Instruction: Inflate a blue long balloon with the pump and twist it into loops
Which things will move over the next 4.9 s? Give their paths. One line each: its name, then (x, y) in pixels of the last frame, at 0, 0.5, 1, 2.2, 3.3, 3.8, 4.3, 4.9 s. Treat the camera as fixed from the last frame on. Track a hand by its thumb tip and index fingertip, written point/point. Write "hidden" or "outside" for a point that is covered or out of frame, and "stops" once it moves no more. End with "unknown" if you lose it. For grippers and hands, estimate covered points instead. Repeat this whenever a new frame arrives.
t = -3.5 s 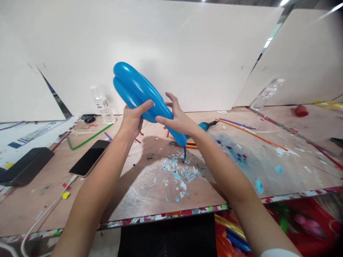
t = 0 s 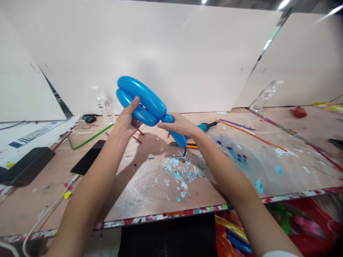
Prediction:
blue long twisting balloon: (147, 101) (146, 96) (145, 98) (145, 96) (137, 89) (136, 82) (138, 80) (137, 96)
left hand: (139, 97)/(140, 99) (150, 102)/(145, 99) (143, 97)/(141, 97) (142, 116)/(142, 107) (159, 109)/(151, 102) (154, 106)/(148, 99) (154, 109)/(147, 98) (153, 112)/(151, 104)
right hand: (157, 125)/(160, 125) (153, 130)/(157, 125) (159, 120)/(158, 123) (160, 120)/(159, 123) (158, 117)/(165, 103) (153, 121)/(160, 107) (155, 120)/(158, 111) (157, 122)/(154, 124)

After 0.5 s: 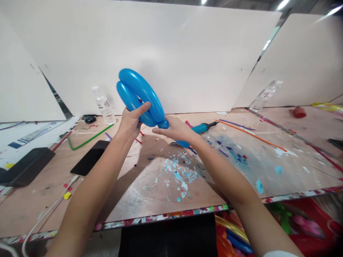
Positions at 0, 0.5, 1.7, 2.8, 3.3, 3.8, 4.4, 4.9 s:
blue long twisting balloon: (146, 96) (145, 98) (145, 97) (137, 90) (136, 82) (138, 81) (137, 97) (142, 94)
left hand: (150, 102)/(145, 99) (143, 98)/(141, 97) (142, 117)/(142, 108) (159, 110)/(151, 102) (154, 106)/(148, 100) (154, 109)/(147, 98) (153, 113)/(151, 104) (153, 118)/(154, 114)
right hand: (153, 130)/(157, 125) (159, 120)/(158, 124) (160, 121)/(159, 123) (158, 117)/(165, 103) (153, 121)/(160, 107) (155, 120)/(158, 112) (157, 122)/(154, 124) unknown

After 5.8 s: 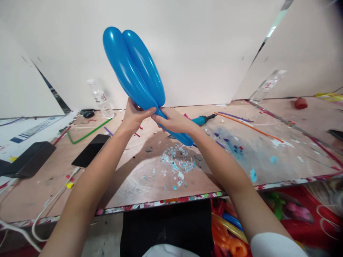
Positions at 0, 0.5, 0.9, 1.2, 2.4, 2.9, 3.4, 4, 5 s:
blue long twisting balloon: (140, 82) (135, 85) (138, 85) (139, 87) (141, 85) (130, 82) (128, 85) (123, 86) (134, 89)
left hand: (157, 109)/(147, 94) (156, 102)/(145, 96) (158, 103)/(148, 95) (155, 102)/(145, 94) (143, 93)/(140, 90) (141, 93)/(144, 89) (134, 95)/(144, 93) (121, 97)/(136, 91) (135, 104)/(147, 97)
right hand: (152, 116)/(158, 122) (153, 114)/(158, 108) (157, 116)/(159, 105) (156, 111)/(156, 110) (155, 107)/(156, 112) (148, 113)/(155, 103) (145, 122)/(145, 118) (145, 125)/(143, 118) (153, 119)/(153, 112)

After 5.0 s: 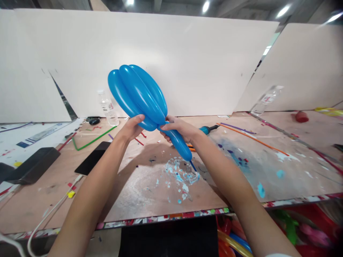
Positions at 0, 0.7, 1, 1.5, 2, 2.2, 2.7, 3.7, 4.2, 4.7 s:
blue long twisting balloon: (144, 101) (143, 103) (143, 103) (137, 95) (144, 105) (143, 105) (141, 101) (139, 95) (139, 94) (143, 95)
left hand: (145, 115)/(155, 108) (142, 115)/(152, 106) (143, 114)/(152, 106) (141, 103)/(144, 96) (134, 100)/(153, 103) (134, 100)/(152, 103) (136, 100)/(151, 99) (148, 106)/(148, 100) (148, 107)/(148, 99) (151, 108)/(149, 101)
right hand: (160, 129)/(160, 122) (160, 133)/(157, 123) (159, 132)/(157, 126) (153, 132)/(151, 125) (151, 129)/(150, 127) (151, 129)/(149, 125) (151, 125)/(152, 124) (155, 130)/(155, 125) (155, 130)/(155, 125) (154, 126)/(156, 127)

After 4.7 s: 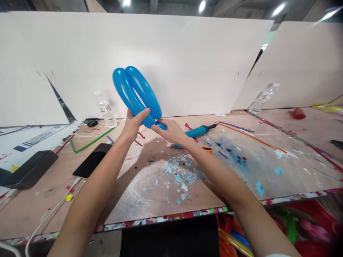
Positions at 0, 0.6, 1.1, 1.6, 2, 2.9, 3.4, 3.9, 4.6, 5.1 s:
blue long twisting balloon: (139, 96) (139, 98) (141, 103) (144, 96) (150, 99) (144, 98) (145, 88) (144, 87) (143, 86) (160, 89)
left hand: (148, 109)/(145, 101) (150, 115)/(146, 107) (150, 122)/(150, 112) (158, 119)/(152, 109) (159, 119)/(154, 112) (154, 113)/(149, 108) (145, 112)/(140, 110) unknown
right hand: (151, 126)/(154, 128) (168, 105)/(168, 119) (157, 121)/(157, 112) (157, 118)/(159, 108) (158, 120)/(163, 115) (156, 120)/(158, 115) (178, 116)/(166, 115) (183, 111)/(181, 112) (174, 125)/(176, 114) (188, 97)/(189, 101)

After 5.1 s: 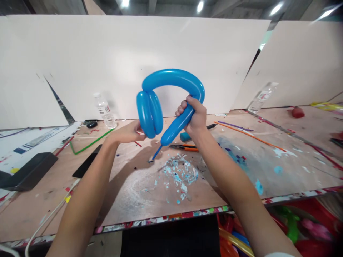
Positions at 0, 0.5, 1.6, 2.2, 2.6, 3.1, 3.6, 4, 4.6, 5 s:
blue long twisting balloon: (158, 89) (169, 118) (149, 109) (159, 107) (164, 105) (166, 102) (143, 107) (143, 108) (158, 108) (151, 117)
left hand: (149, 137)/(155, 130) (160, 142)/(166, 138) (148, 124)/(144, 128) (157, 126)/(153, 130) (158, 129)/(155, 134) (157, 126)/(155, 123) (146, 116)/(142, 111) (148, 119)/(144, 114) (154, 125)/(151, 122) (149, 119)/(146, 108)
right hand: (186, 98)/(187, 101) (198, 96)/(196, 100) (150, 128)/(158, 110) (158, 118)/(168, 113) (165, 114)/(173, 110) (163, 116)/(174, 106) unknown

